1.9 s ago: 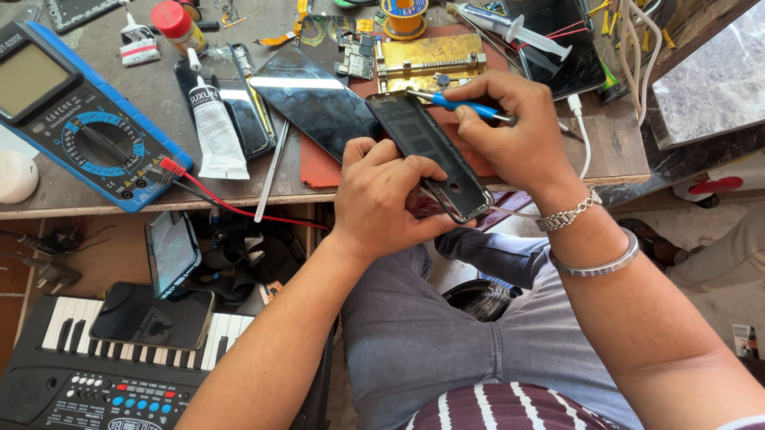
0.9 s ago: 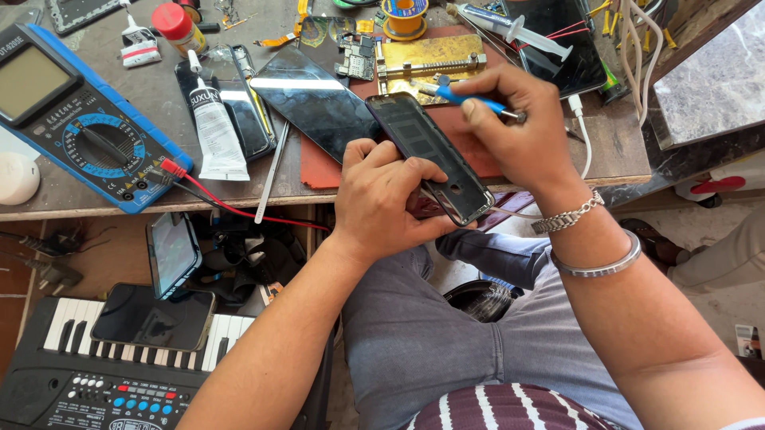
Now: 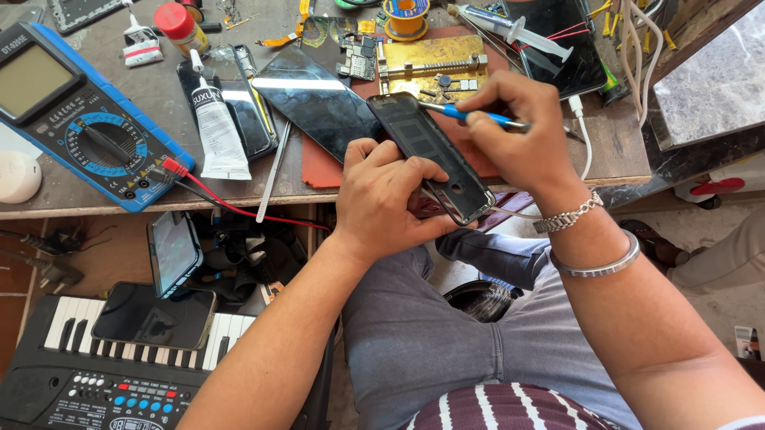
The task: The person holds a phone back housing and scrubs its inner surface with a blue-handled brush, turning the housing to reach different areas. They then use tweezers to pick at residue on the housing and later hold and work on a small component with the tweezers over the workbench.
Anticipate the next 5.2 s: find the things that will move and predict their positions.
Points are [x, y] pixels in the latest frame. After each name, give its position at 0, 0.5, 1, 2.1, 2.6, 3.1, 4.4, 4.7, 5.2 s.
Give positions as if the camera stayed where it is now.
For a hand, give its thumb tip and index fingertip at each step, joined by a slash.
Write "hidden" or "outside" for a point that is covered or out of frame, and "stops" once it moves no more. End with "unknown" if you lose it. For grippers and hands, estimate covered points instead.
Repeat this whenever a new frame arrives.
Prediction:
black phone back housing: [432, 156] [428, 155] [421, 148] [424, 154] [420, 168] [389, 160] [402, 159] stops
blue-handled brush tool: [473, 116] [495, 96] [499, 95] [496, 90] [511, 81] [468, 159] [476, 129] [479, 131] [472, 147]
left hand: [460, 217]/[437, 177] [454, 221]/[435, 179] [467, 242]/[429, 182] [468, 244]/[429, 181] [410, 238]/[402, 169] [359, 218]/[382, 111] [435, 188]/[396, 112] stops
right hand: [472, 115]/[465, 112] [501, 92]/[496, 88] [502, 90]/[497, 84] [488, 99]/[499, 81] [500, 86]/[498, 65] [441, 178]/[447, 162] [458, 136]/[452, 113] [463, 136]/[457, 116] [458, 155]/[447, 133]

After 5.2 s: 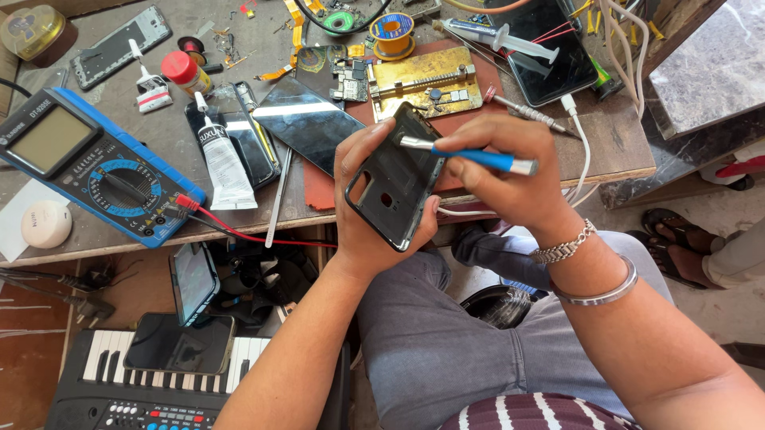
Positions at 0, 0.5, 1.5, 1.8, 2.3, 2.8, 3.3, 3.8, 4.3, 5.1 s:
blue-handled brush tool: [469, 155] [455, 157] [470, 138] [475, 130] [475, 129] [500, 134] [497, 133] [503, 148] [499, 140] [482, 146]
left hand: [434, 199]/[384, 131] [434, 198]/[358, 124] [429, 199]/[360, 129] [429, 201]/[356, 128] [423, 203]/[343, 124] [422, 206]/[339, 126] stops
right hand: [455, 164]/[442, 144] [446, 168]/[434, 143] [453, 144]/[443, 128] [455, 133]/[447, 119] [453, 130]/[447, 120] [467, 114]/[466, 114] [474, 124]/[471, 126] [467, 133]/[472, 146] [474, 133]/[474, 134] [458, 143]/[463, 142]

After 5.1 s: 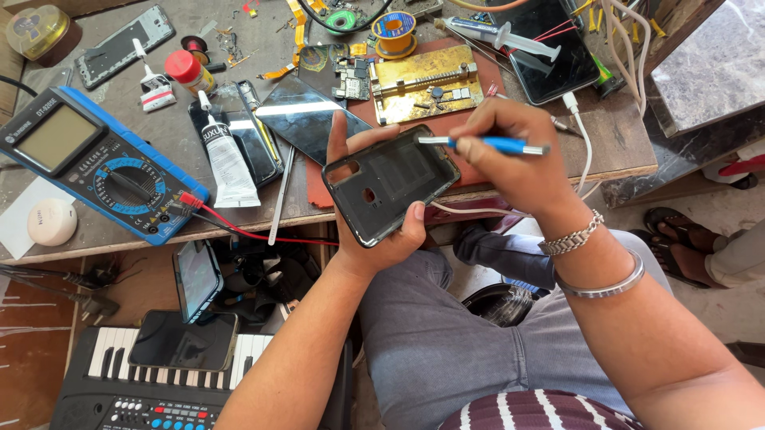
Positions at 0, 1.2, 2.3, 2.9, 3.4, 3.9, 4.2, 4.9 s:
black phone back housing: [391, 184] [391, 184] [394, 188] [389, 186] [386, 187] [389, 255] [402, 260] [371, 149]
blue-handled brush tool: [484, 145] [511, 157] [511, 150] [510, 158] [529, 109] [518, 114] stops
left hand: [423, 205]/[337, 123] [424, 205]/[338, 127] [425, 212]/[343, 135] [425, 206]/[340, 132] [421, 214]/[329, 134] [421, 371]/[223, 195] [429, 371]/[243, 186] [300, 145]/[375, 95]
right hand: [460, 142]/[465, 140] [478, 148]/[484, 152] [489, 147]/[487, 146] [487, 150]/[488, 153] [517, 84]/[512, 79] [503, 104]/[502, 94] [500, 108]/[502, 98] [501, 105]/[503, 102]

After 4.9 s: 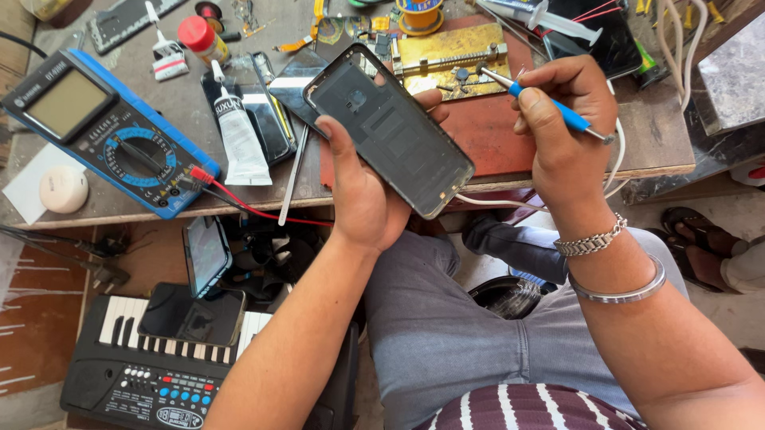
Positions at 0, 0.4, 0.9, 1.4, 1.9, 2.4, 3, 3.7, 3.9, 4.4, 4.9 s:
black phone back housing: [388, 131] [389, 136] [389, 142] [394, 143] [409, 161] [425, 213] [402, 210] [404, 209] [402, 207] [401, 204] [403, 200]
blue-handled brush tool: [545, 104] [543, 107] [538, 92] [529, 79] [523, 78] [465, 115] [592, 77] [559, 85] [540, 71] hidden hidden
left hand: [316, 124]/[396, 74] [312, 126]/[390, 70] [302, 132]/[391, 74] [329, 127]/[420, 97] [360, 153]/[435, 123] [384, 198]/[452, 168] [351, 195]/[431, 166] [353, 188]/[434, 165] [350, 185]/[428, 159] [345, 183]/[423, 150] [338, 171]/[430, 156]
right hand: [530, 91]/[532, 88] [529, 92]/[532, 93] [528, 90]/[530, 64] [523, 75]/[533, 37] [519, 97]/[537, 76] [487, 143]/[475, 127] [604, 103]/[604, 94] [570, 105]/[573, 89] [547, 72]/[552, 55] outside outside

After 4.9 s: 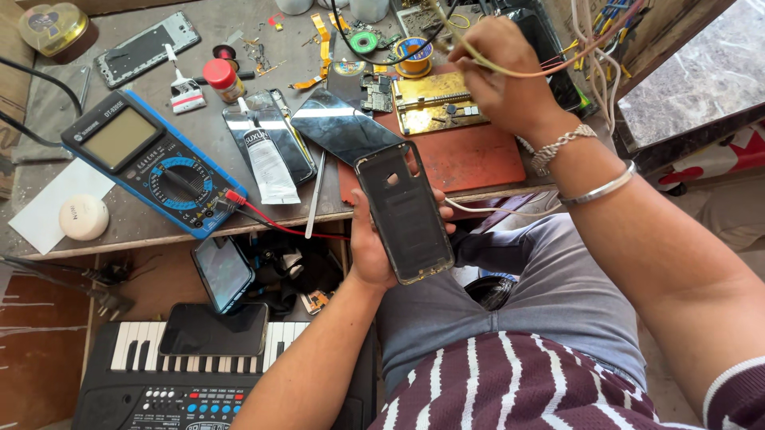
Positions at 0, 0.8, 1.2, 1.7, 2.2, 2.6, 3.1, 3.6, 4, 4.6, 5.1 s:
metal tweezers with taped end: [458, 38] [497, 189] [477, 173] [485, 180] [483, 191] [486, 198] [487, 194] [484, 203] stops
left hand: [348, 189]/[423, 174] [406, 205]/[400, 162] [401, 206]/[393, 186] [400, 208]/[397, 185] [401, 208]/[397, 187] [401, 207]/[396, 187] [402, 209]/[398, 188] stops
right hand: [452, 52]/[452, 52] [501, 199]/[493, 180] [456, 180]/[454, 166] [456, 183]/[471, 173] [450, 192]/[465, 178] [451, 199]/[470, 183] [455, 195]/[471, 182] [451, 201]/[469, 188] [449, 201]/[469, 187] [452, 202]/[470, 187] [449, 205]/[466, 192]

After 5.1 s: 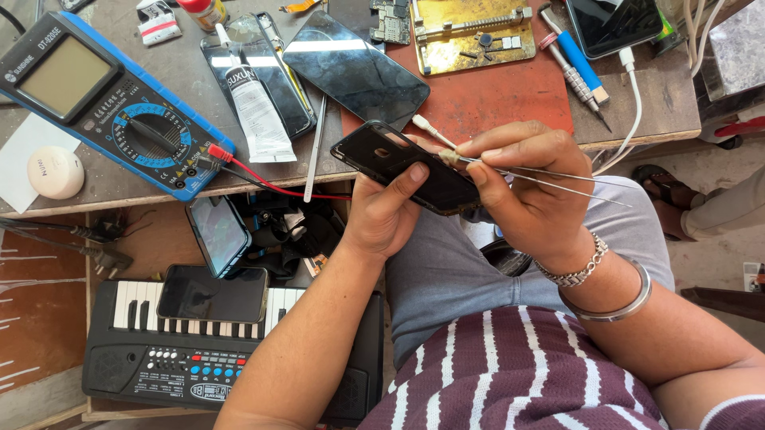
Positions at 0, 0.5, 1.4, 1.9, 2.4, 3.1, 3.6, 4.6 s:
black phone back housing: [409, 168] [414, 168] [417, 171] [419, 153] [441, 151] [440, 155] [440, 157] [445, 169]
metal tweezers with taped end: [521, 171] [527, 169] [529, 162] [527, 155] [541, 148] [516, 173] [499, 189] [510, 195]
left hand: [419, 170]/[415, 148] [423, 171]/[414, 143] [426, 174]/[419, 148] [411, 157]/[412, 106] [459, 204]/[430, 108] [482, 221]/[416, 129] [483, 230]/[417, 131] [481, 240]/[425, 143]
right hand: [477, 167]/[499, 152] [480, 163]/[505, 150] [490, 156]/[514, 142] [502, 159]/[513, 144] [494, 150]/[519, 140] [498, 169]/[512, 136] [470, 178]/[477, 160] [478, 177]/[484, 162]

